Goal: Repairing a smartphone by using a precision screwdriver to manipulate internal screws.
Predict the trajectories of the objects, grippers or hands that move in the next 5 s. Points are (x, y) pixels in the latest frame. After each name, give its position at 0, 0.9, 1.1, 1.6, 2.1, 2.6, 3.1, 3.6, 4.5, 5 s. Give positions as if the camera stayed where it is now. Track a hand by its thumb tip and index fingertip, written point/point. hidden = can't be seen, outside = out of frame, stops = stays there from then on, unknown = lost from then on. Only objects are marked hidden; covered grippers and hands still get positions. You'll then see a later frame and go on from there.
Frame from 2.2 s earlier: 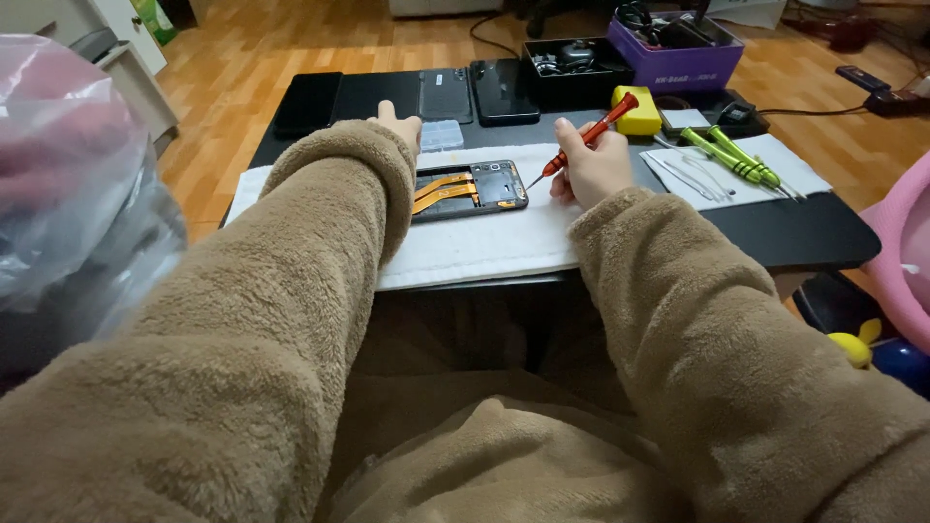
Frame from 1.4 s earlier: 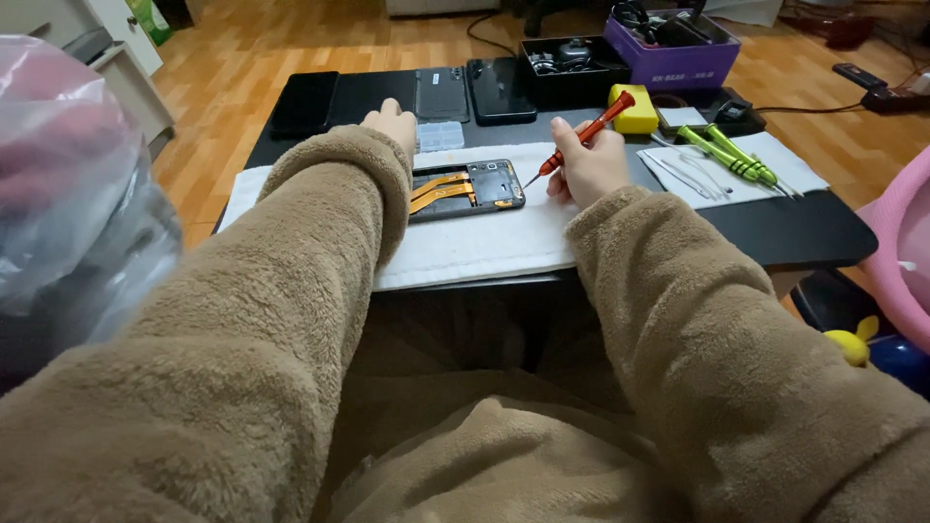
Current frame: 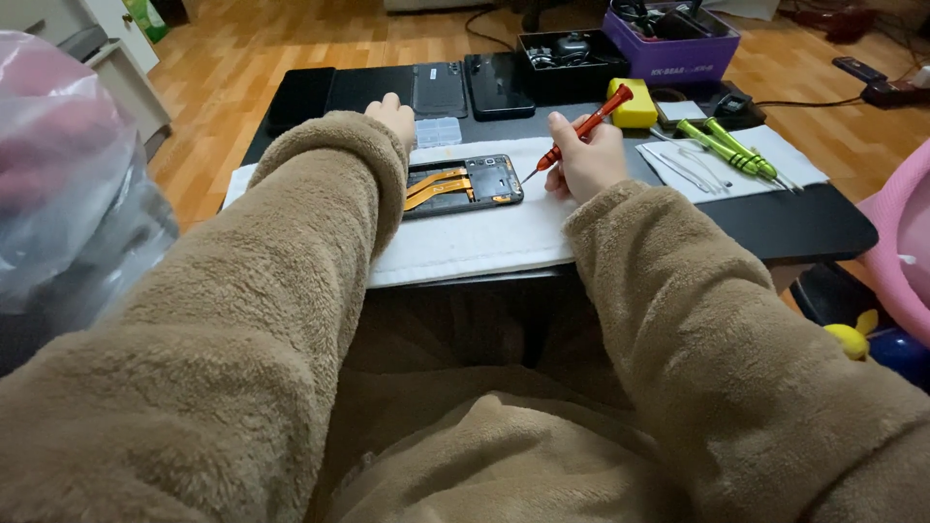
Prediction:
left hand: (410, 124)/(403, 125) (403, 128)/(400, 126) (402, 133)/(400, 128) (407, 151)/(405, 145) (410, 146)/(411, 146) (408, 148)/(412, 147) (407, 150)/(412, 149) (413, 147)/(410, 144) (411, 145)/(401, 133) (411, 149)/(407, 148)

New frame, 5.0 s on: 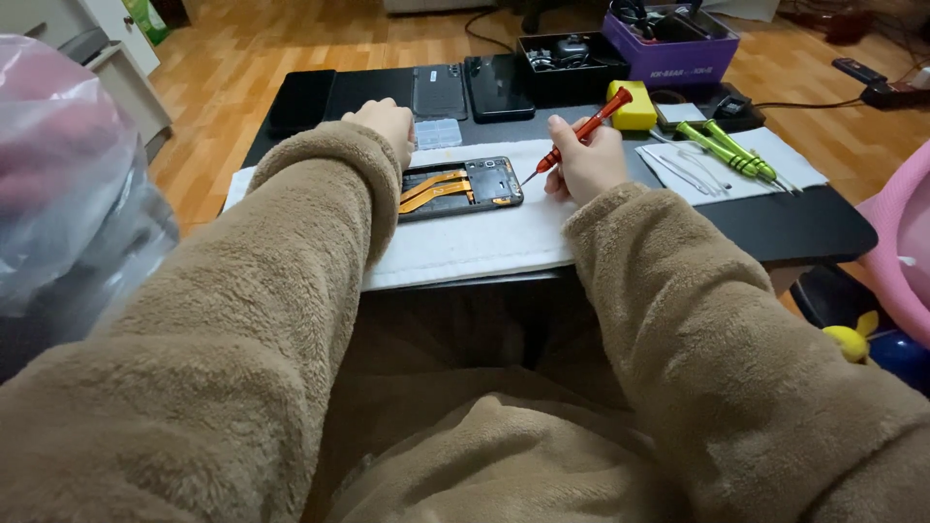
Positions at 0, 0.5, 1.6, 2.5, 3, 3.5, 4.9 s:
left hand: (410, 151)/(406, 149) (406, 146)/(410, 145) (399, 156)/(407, 130) (399, 159)/(405, 132) (397, 156)/(403, 130) (398, 156)/(408, 132) (408, 115)/(417, 112)

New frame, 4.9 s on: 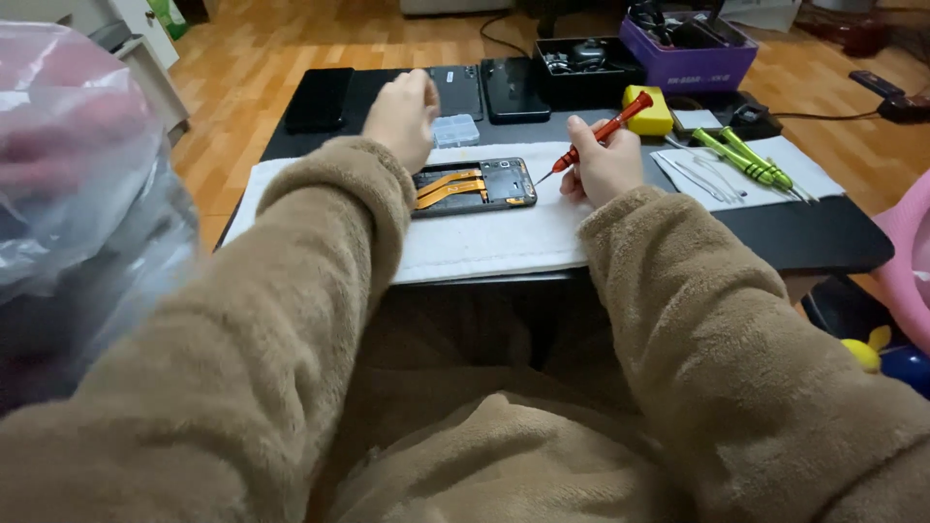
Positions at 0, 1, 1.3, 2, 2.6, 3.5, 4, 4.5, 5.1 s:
red precision screwdriver: (600, 135) (576, 128) stops
left hand: (428, 115)/(438, 113) (486, 159)/(481, 128) (486, 160)/(483, 126) (490, 164)/(494, 135) stops
right hand: (572, 115)/(579, 141) (539, 120)/(539, 130) (537, 123)/(538, 131) (537, 130)/(536, 133) (540, 129)/(540, 135) (544, 117)/(542, 132) (538, 119)/(538, 130) (536, 128)/(535, 131) (540, 128)/(541, 131)

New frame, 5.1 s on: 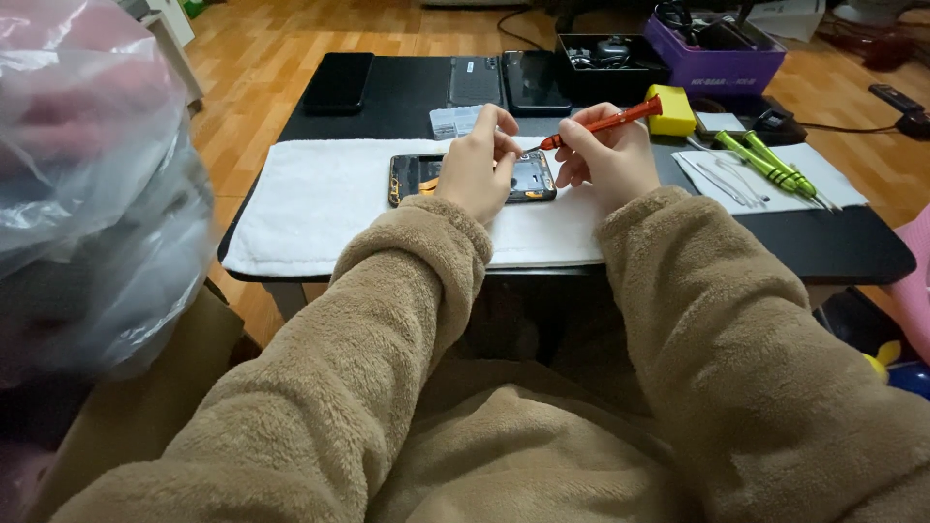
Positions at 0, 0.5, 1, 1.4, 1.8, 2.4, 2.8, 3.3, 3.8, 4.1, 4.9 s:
red precision screwdriver: (597, 125) (600, 126) (598, 128) (600, 127) (602, 120) (602, 121) (601, 121) (602, 123) (599, 124) (602, 122) (600, 90)
left hand: (510, 156)/(515, 131) (507, 156)/(519, 148) (502, 142)/(520, 142) (509, 141)/(521, 140) (518, 151)/(526, 147) (518, 148)/(529, 146) (518, 147)/(529, 143) (517, 145)/(531, 142) (519, 151)/(530, 142) (523, 154)/(531, 143) (528, 157)/(553, 148)
right hand: (564, 123)/(563, 127) (566, 121)/(563, 129) (566, 122)/(566, 130) (566, 121)/(567, 129) (573, 105)/(566, 122) (572, 105)/(568, 121) stops

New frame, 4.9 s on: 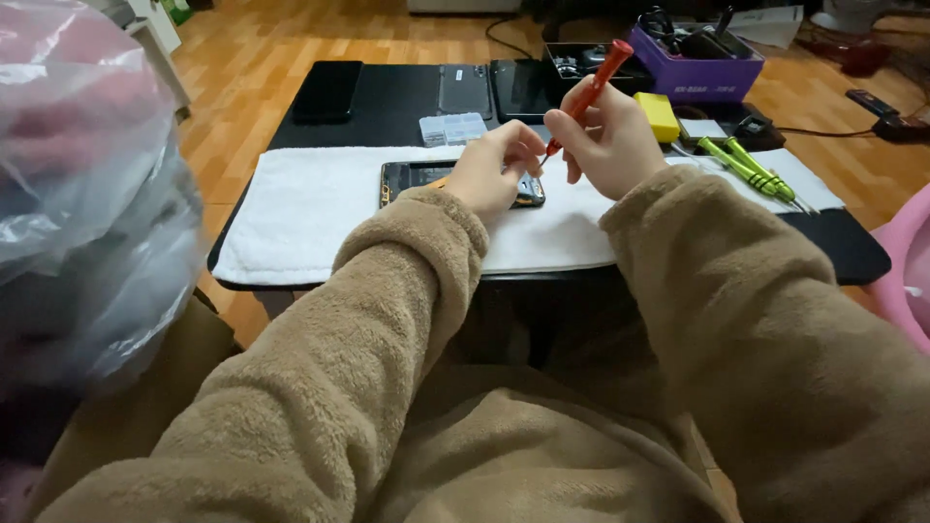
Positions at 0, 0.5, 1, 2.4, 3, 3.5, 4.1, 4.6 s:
red precision screwdriver: (584, 99) (562, 110) (556, 120) (571, 124) (559, 122) (567, 121) (553, 125) (561, 118)
left hand: (516, 164)/(540, 155) (500, 187)/(542, 164) (498, 191)/(536, 170) (543, 190)/(544, 191) (544, 192)/(545, 192) (542, 193)/(548, 193) (541, 196)/(539, 192) (547, 192)/(539, 187)
right hand: (550, 116)/(561, 122) (531, 135)/(551, 141) (525, 145)/(549, 150) (539, 126)/(571, 147) (528, 132)/(563, 140) (548, 135)/(552, 137) (541, 141)/(538, 129) (532, 139)/(562, 156)

